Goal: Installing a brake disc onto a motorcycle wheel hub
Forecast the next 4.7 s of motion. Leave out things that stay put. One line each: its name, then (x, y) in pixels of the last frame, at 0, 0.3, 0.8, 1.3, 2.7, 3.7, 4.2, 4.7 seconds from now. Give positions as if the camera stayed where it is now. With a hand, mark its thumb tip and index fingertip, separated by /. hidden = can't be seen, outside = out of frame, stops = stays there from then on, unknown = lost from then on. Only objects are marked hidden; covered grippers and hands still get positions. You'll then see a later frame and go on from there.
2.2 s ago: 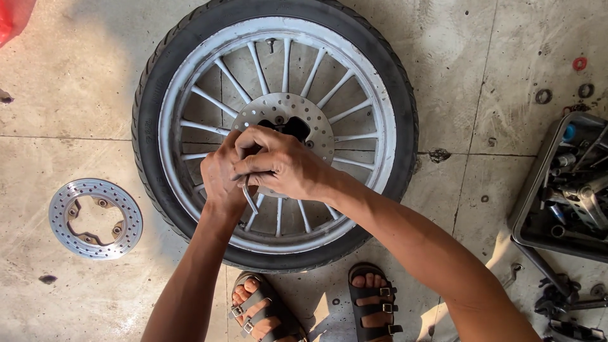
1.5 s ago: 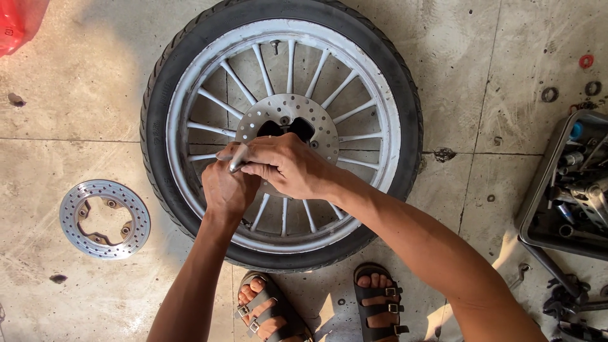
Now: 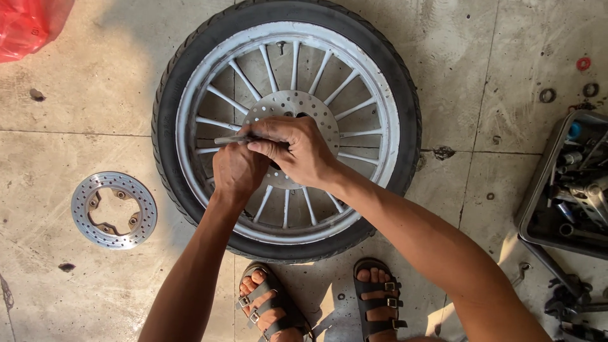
silver L-shaped hex key: (237, 140) (333, 163) (401, 256) (398, 280) stops
small metal washer: hidden hidden hidden (370, 228) (289, 167) stops
left hand: (260, 155)/(255, 153) (269, 144)/(262, 144) (257, 230)/(262, 248) (286, 263)/(268, 275) (284, 267)/(270, 276) stops
right hand: (252, 146)/(244, 139) (340, 184)/(336, 164) (397, 262)/(399, 256) (375, 231)/(371, 223) (298, 173)/(291, 165) (298, 177)/(296, 166) stops

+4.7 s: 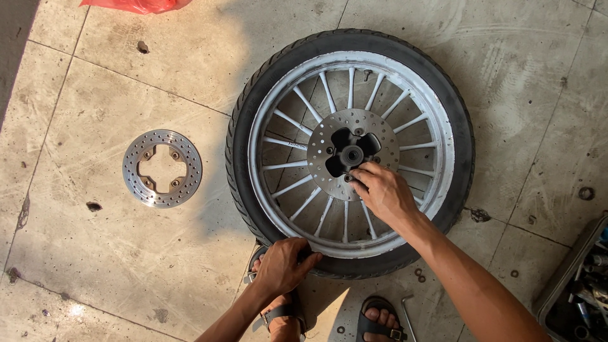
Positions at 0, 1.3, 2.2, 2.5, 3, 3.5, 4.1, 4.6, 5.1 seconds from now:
silver L-shaped hex key: (409, 320) (409, 320) (409, 320) (409, 320) (409, 320) (412, 281) (418, 190) (396, 167) (384, 168)
small metal washer: (350, 176) (465, 238) (421, 262) (439, 245) hidden hidden hidden hidden hidden
left hand: (318, 258)/(305, 261) (319, 245)/(305, 248) (316, 239)/(315, 235) (316, 241)/(315, 237) (319, 245)/(323, 235) (307, 229)/(323, 203) (341, 219)/(345, 194) (324, 192)/(321, 199) (310, 174)/(329, 194)
right hand: (354, 184)/(355, 173) (467, 241)/(470, 238) (420, 265)/(420, 261) (435, 253)/(437, 248) (411, 207)/(414, 198) (388, 279)/(393, 269) (420, 182)/(428, 156) (400, 161)/(405, 140) (395, 170)/(380, 160)

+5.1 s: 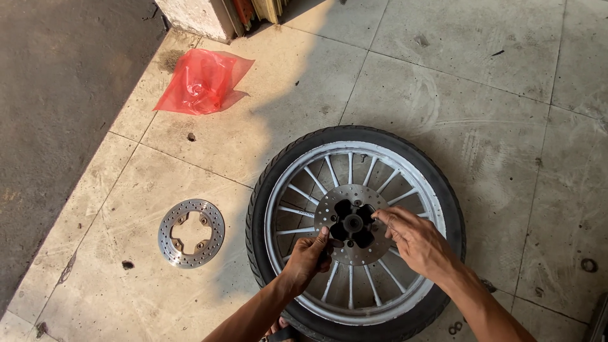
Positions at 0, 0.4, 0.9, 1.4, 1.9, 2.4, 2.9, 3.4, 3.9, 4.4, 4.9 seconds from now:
silver L-shaped hex key: (380, 220) (391, 217) (392, 218) (394, 217) (378, 225) (385, 227) (387, 226) (385, 221) (393, 221) (393, 228) (408, 234)
left hand: (323, 229)/(339, 250) (337, 241)/(342, 245) (346, 227)/(344, 234) (344, 257)/(341, 249) (373, 228)/(373, 230) (372, 231)/(375, 226) (375, 228)/(381, 218) (370, 227)/(369, 229) (361, 228)/(362, 225) (361, 236)/(360, 230) (369, 229)/(359, 226)
right hand: (394, 231)/(380, 220) (399, 222)/(393, 201) (409, 219)/(399, 200) (400, 222)/(388, 203) (377, 226)/(372, 216) (373, 227)/(376, 219) (374, 221)/(375, 214) (378, 219)/(377, 214) (375, 221)/(371, 215) (372, 240)/(377, 229) (409, 252)/(406, 241)

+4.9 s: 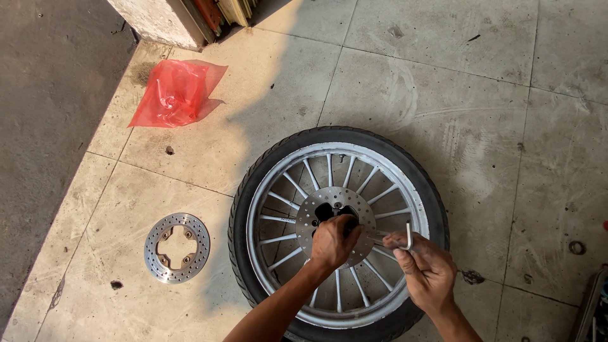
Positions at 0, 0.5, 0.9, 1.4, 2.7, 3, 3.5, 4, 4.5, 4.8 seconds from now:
silver L-shaped hex key: (391, 237) (370, 285) (371, 287) (377, 262) (377, 265) (370, 251) (366, 211) (382, 224) (376, 229) (374, 227)
drilled brake disc with rusty mounting tabs: (177, 248) (177, 248) (177, 248) (177, 248) (177, 248) (177, 248) (177, 248) (186, 244) (195, 265) (196, 268)
short dark bolt: (353, 228) (352, 269) (349, 271) hidden hidden hidden hidden hidden hidden hidden
left hand: (360, 230)/(351, 228) (349, 273)/(350, 266) (341, 275)/(346, 271) (293, 258)/(323, 252) (295, 326)/(297, 314) (280, 332)/(286, 328) (226, 299)/(211, 278) (208, 271)/(203, 256) (215, 280)/(216, 280) (217, 286)/(214, 279)
right hand: (396, 254)/(393, 242) (355, 290)/(359, 269) (354, 281)/(358, 270) (366, 260)/(369, 251) (376, 266)/(376, 263) (391, 249)/(390, 244) (386, 214)/(387, 207) (399, 229)/(397, 221) (391, 237)/(390, 229) (391, 236)/(389, 229)

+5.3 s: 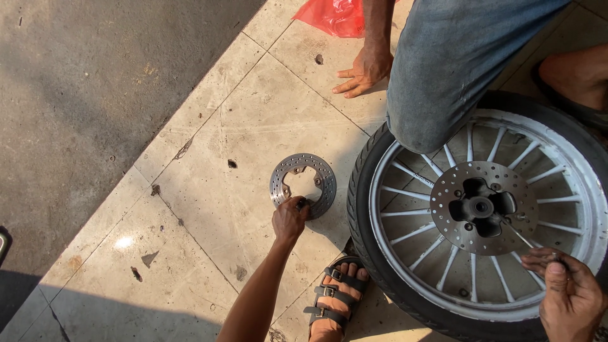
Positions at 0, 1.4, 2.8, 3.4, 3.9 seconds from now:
silver L-shaped hex key: (529, 244) (534, 250) (531, 218) (550, 191) (538, 193)
left hand: (306, 207)/(302, 201) (316, 214)/(305, 200) (355, 207)/(358, 194) (357, 211)/(354, 196) (376, 234)/(352, 214)
right hand: (550, 266)/(548, 256) (550, 271)/(547, 260) (544, 218)/(526, 214) (572, 191)/(566, 167) (566, 193)/(562, 174)

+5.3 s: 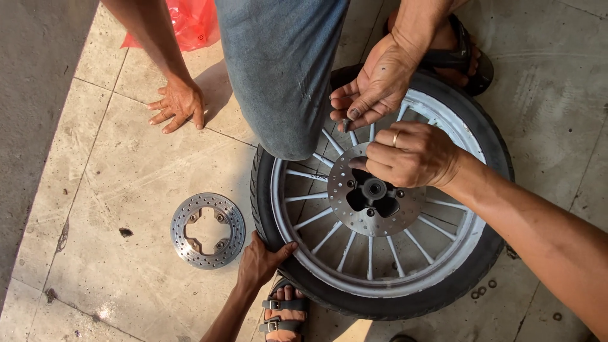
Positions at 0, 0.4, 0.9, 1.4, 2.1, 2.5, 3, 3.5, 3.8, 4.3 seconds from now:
silver L-shaped hex key: (366, 161) (371, 163) (399, 167) (390, 149) hidden hidden hidden (410, 159) (401, 148) (406, 160)
left hand: (294, 246)/(265, 242) (295, 245)/(266, 240) (291, 248)/(262, 239) (289, 239)/(246, 220) (377, 174)/(380, 158) (378, 172)/(380, 174) (382, 171)/(378, 166) (384, 168)/(379, 166) (378, 169)/(376, 169) (375, 169)/(376, 172)
right hand: (356, 152)/(382, 158) (362, 158)/(366, 176) (410, 172)/(407, 150) (397, 130)/(377, 140) (375, 163)/(388, 134) (398, 158)/(409, 127) (404, 168)/(395, 143) (420, 144)/(396, 141) (399, 159)/(388, 138) (407, 164)/(393, 145)

